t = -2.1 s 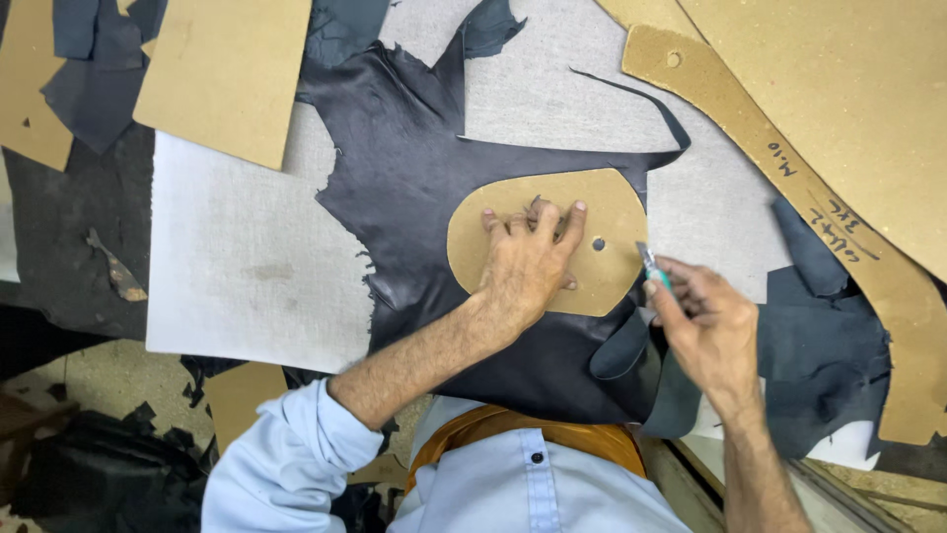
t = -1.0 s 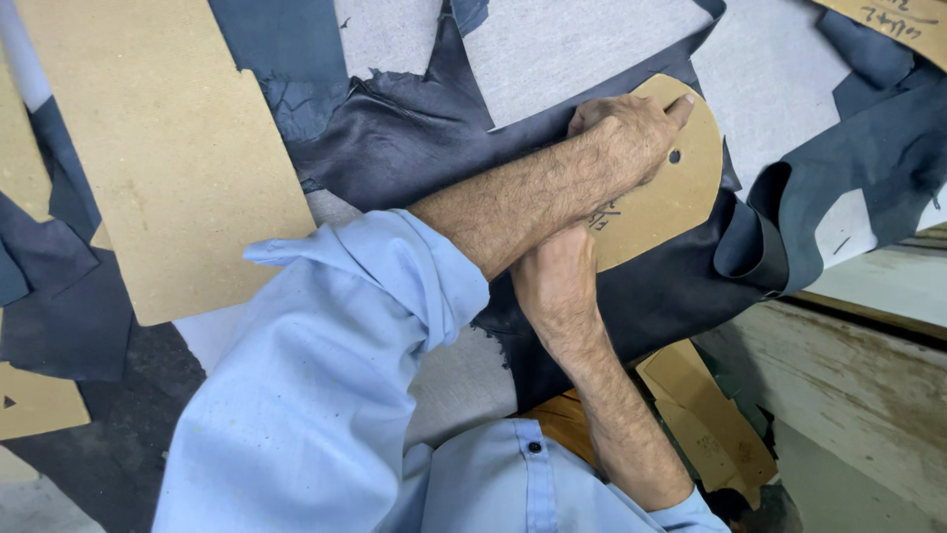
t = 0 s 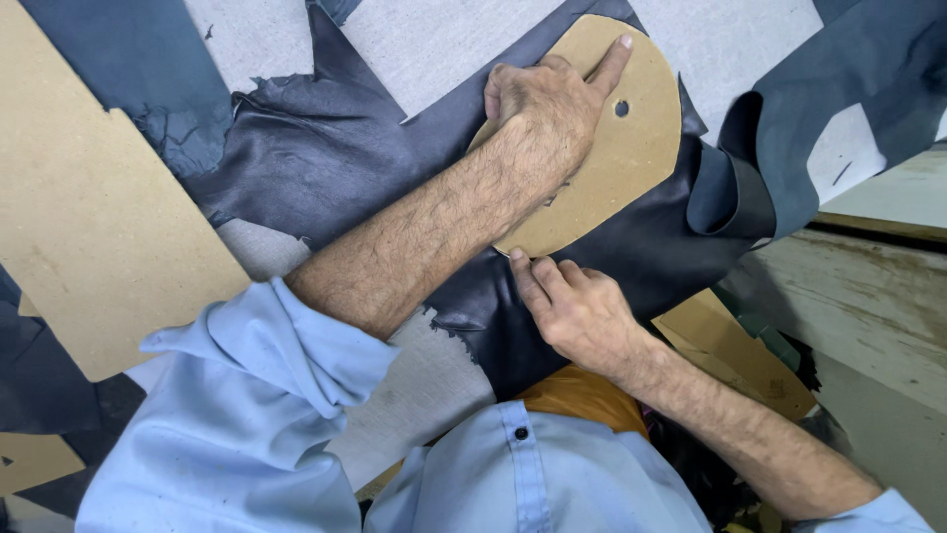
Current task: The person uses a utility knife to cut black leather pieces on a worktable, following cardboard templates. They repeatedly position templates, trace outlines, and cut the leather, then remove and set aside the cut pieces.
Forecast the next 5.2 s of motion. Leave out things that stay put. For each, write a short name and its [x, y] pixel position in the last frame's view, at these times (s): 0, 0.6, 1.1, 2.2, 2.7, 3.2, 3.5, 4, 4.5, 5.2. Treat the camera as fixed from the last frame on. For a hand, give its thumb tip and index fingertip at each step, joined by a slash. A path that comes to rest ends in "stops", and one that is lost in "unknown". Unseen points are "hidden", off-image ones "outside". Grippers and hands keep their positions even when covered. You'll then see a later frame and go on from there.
teal utility knife: hidden [664, 233] [777, 99] [732, 107] [894, 82] [867, 90] [864, 90] [871, 88] [870, 89] [603, 163]
oval cardboard template: [577, 141] [577, 141] [577, 141] [606, 185] outside outside outside outside outside outside
large black leather hide: [466, 281] [466, 281] [466, 281] [466, 281] [466, 281] [499, 245] [465, 256] [452, 254] [454, 254] [469, 271]
left hand: [545, 188]/[615, 41] [527, 190]/[602, 55] [519, 170]/[588, 60] [595, 291]/[574, 204] [500, 160]/[452, 113] [508, 141]/[483, 107] [427, 87]/[421, 52] [410, 111]/[391, 105] [446, 127]/[411, 94] [364, 108]/[345, 107]
right hand: [539, 298]/[519, 250] [592, 276]/[560, 243] [719, 165]/[678, 145] [674, 133]/[683, 102] [857, 56]/[865, 62] [821, 69]/[834, 77] [818, 73]/[836, 82] [823, 69]/[835, 77] [825, 69]/[832, 80] [566, 154]/[572, 101]

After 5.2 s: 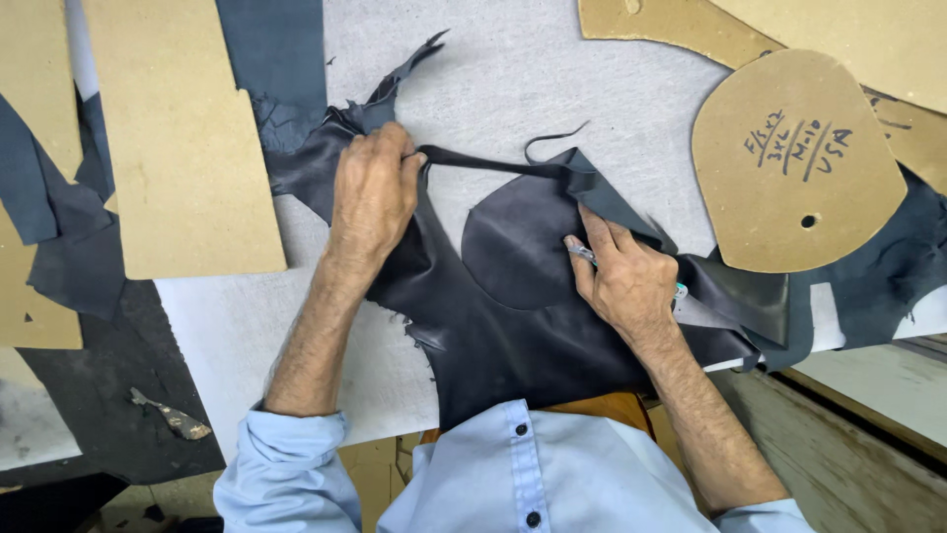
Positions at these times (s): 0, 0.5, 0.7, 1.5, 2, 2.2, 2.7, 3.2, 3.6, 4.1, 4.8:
teal utility knife: [599, 261] [667, 160] [640, 123] [679, 172] [748, 271] [715, 271] [647, 269] [566, 266] [392, 249] [562, 350] [718, 345]
oval cardboard template: [796, 160] [796, 160] [796, 160] [796, 160] [796, 160] [796, 160] [794, 152] [472, 320] [365, 325] outside outside
large black leather hide: [459, 311] [481, 319] [485, 319] [489, 350] [486, 295] [485, 302] [499, 292] [499, 292] [499, 292] [513, 276] [493, 285]
oval black leather piece: [533, 244] [576, 226] [583, 234] [494, 239] [341, 271] [399, 293] [358, 277] [343, 275] [331, 259] outside outside
left hand: [420, 154]/[406, 149] [533, 234]/[497, 204] [538, 238]/[515, 218] [447, 244]/[439, 243] [336, 253]/[337, 255] [385, 297]/[378, 295] [299, 306]/[295, 297] [280, 300]/[309, 297] [318, 340]/[323, 328] outside [447, 217]/[404, 148]
right hand: [571, 243]/[588, 203] [627, 156]/[661, 110] [604, 130]/[627, 113] [631, 171]/[655, 142] [675, 255]/[683, 257] [671, 257]/[697, 233] [792, 184]/[808, 174] [513, 290]/[506, 269] [354, 254]/[345, 215] [528, 324]/[536, 309] [678, 316]/[745, 301]

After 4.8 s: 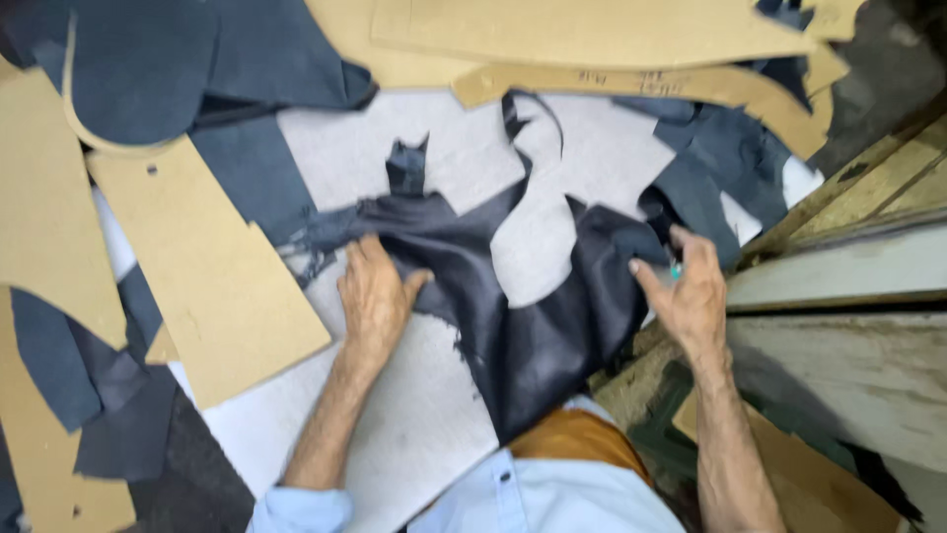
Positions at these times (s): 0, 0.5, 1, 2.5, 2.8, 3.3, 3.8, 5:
teal utility knife: [675, 271] [674, 202] [669, 167] [616, 241] [623, 240] [624, 259] [668, 241] [616, 276]
large black leather hide: [488, 318] [526, 314] [477, 271] [490, 298] [488, 289] [458, 294] [478, 275] [465, 282]
left hand: [428, 273]/[376, 233] [388, 247]/[376, 238] [435, 299]/[379, 286] [428, 356]/[385, 345] [409, 395]/[387, 386] [344, 425]/[304, 414] [544, 301]/[469, 255] [445, 398]/[361, 385]
right hand: [635, 266]/[671, 231] [649, 197]/[659, 190] [648, 169]/[652, 149] [605, 236]/[604, 205] [600, 234]/[605, 200] [603, 247]/[604, 220] [637, 232]/[640, 229] [589, 280]/[595, 237]

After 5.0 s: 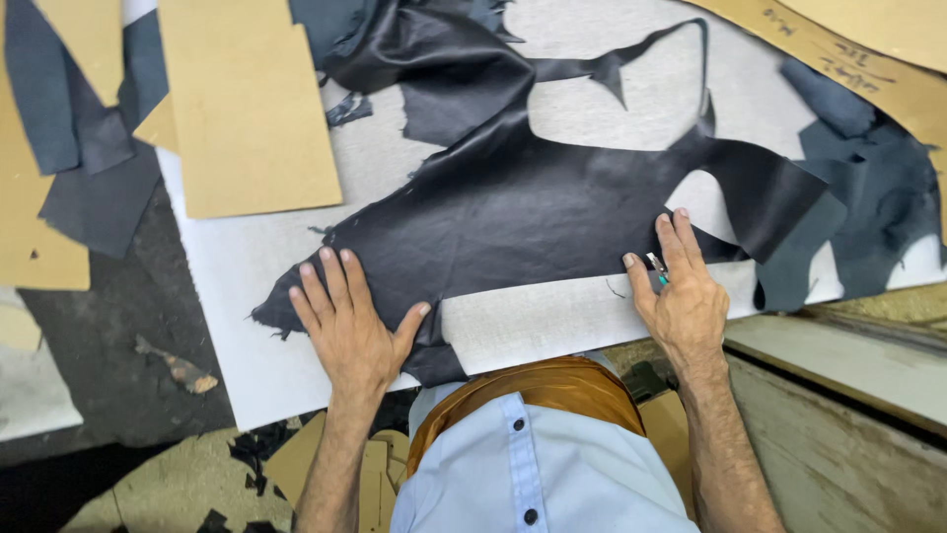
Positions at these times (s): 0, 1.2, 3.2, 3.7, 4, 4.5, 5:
teal utility knife: [660, 272] [740, 337] hidden hidden hidden [824, 203] [660, 284]
rounded rectangular cardboard template: hidden hidden hidden hidden hidden [670, 178] [545, 228]
left hand: [425, 307]/[348, 257] [540, 262]/[483, 195] [674, 251]/[665, 242] [668, 250]/[661, 235] [657, 245]/[618, 189] [502, 179]/[485, 139] [500, 298]/[476, 257]
right hand: [629, 262]/[662, 220] [720, 325]/[708, 318] unknown

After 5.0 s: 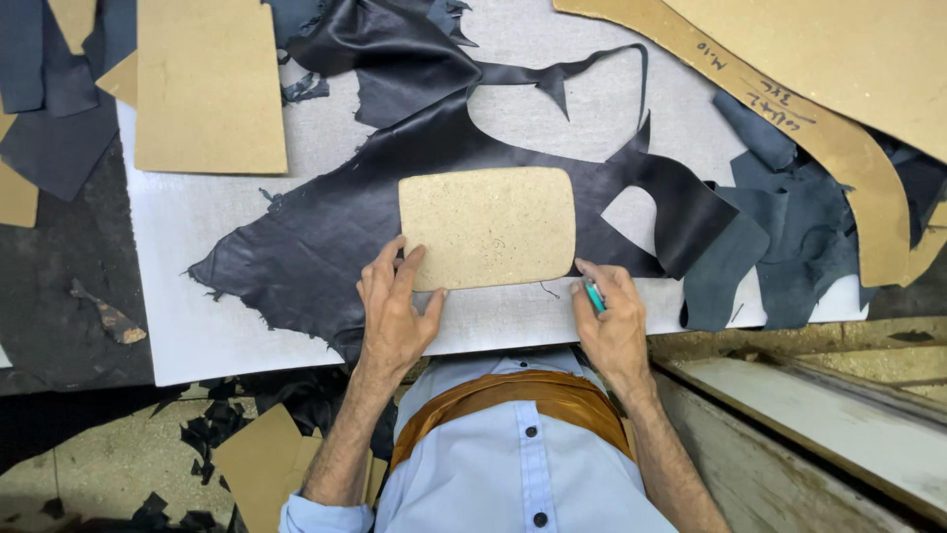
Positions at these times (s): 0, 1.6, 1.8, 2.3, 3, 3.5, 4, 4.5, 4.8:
teal utility knife: [595, 296] [598, 304] [604, 309] outside [655, 505] [557, 183] [440, 158] [530, 164] [582, 168]
rounded rectangular cardboard template: [487, 228] [505, 218] stops
left hand: [443, 294]/[422, 250] [439, 283]/[425, 257] [439, 283]/[425, 255] [483, 298]/[471, 271] [514, 310]/[507, 286] [539, 267]/[487, 203] [549, 275]/[494, 208] [542, 278]/[484, 211] [539, 277]/[513, 200]
right hand: [581, 283]/[583, 260] [580, 299]/[585, 265] [586, 303]/[594, 266] [675, 515]/outside [781, 505]/[739, 464] [549, 192]/[545, 162] [473, 159]/[452, 149] [522, 170]/[499, 155] [616, 185]/[587, 166]

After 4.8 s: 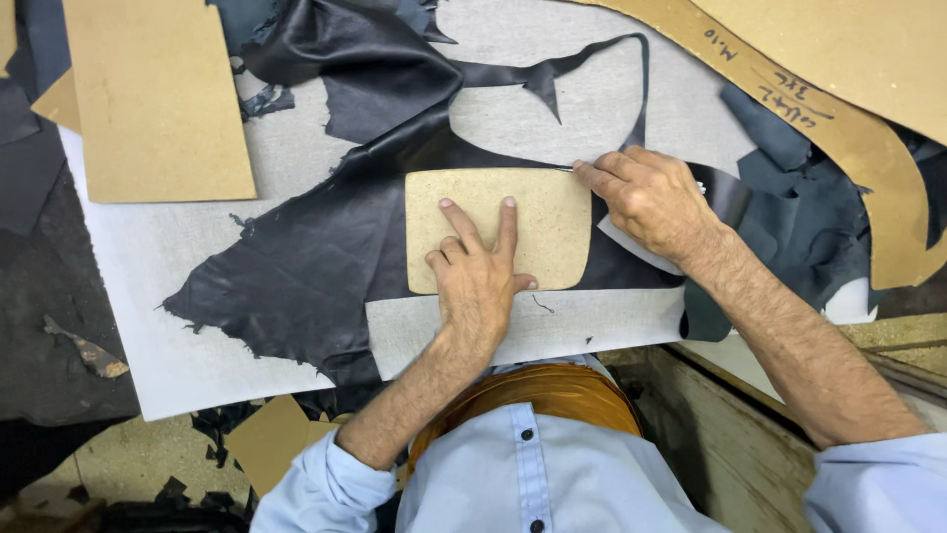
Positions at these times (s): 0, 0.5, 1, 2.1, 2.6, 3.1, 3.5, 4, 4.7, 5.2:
teal utility knife: [577, 169] [595, 185] [595, 262] hidden [454, 341] [648, 309] [665, 264] [694, 270] [590, 216] [761, 423]
large black leather hide: [388, 192] [388, 192] [388, 192] [388, 192] [388, 192] [388, 192] [388, 192] [393, 195] [380, 148] [380, 148]
rounded rectangular cardboard template: [499, 231] [499, 231] [499, 231] [499, 231] [499, 231] [499, 231] [499, 231] [501, 252] [361, 268] [351, 235]
rectangular black leather piece: hidden hidden hidden hidden hidden hidden hidden [494, 182] [502, 228] [687, 298]
left hand: [533, 282]/[503, 204] [532, 278]/[537, 193] [536, 280]/[541, 193] [500, 209]/[578, 193] [471, 220]/[564, 187] [493, 265]/[553, 189] [493, 272]/[545, 194] [513, 315]/[536, 217] [310, 250]/[312, 236] [308, 211]/[296, 186]
right hand: [614, 187]/[582, 167] [620, 219]/[609, 189] [588, 292]/[599, 268] [420, 241]/[422, 244] [469, 370]/[469, 345] [574, 315]/[566, 298] [605, 301]/[592, 289] [635, 262]/[651, 236] [556, 221]/[600, 200] [725, 371]/[746, 370]

